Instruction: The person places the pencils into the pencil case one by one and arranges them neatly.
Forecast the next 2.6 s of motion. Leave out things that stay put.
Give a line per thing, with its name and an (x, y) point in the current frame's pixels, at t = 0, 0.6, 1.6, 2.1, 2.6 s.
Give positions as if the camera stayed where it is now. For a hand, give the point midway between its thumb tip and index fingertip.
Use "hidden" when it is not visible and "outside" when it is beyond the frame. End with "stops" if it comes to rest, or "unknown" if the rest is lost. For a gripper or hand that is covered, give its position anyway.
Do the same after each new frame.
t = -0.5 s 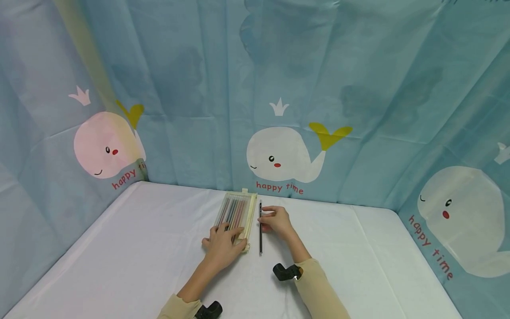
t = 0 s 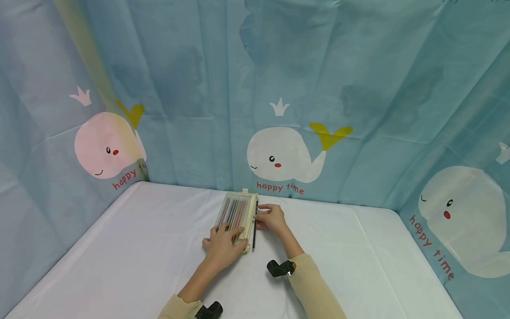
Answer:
right hand: (250, 213) (250, 211) (249, 213) (256, 214) (269, 216)

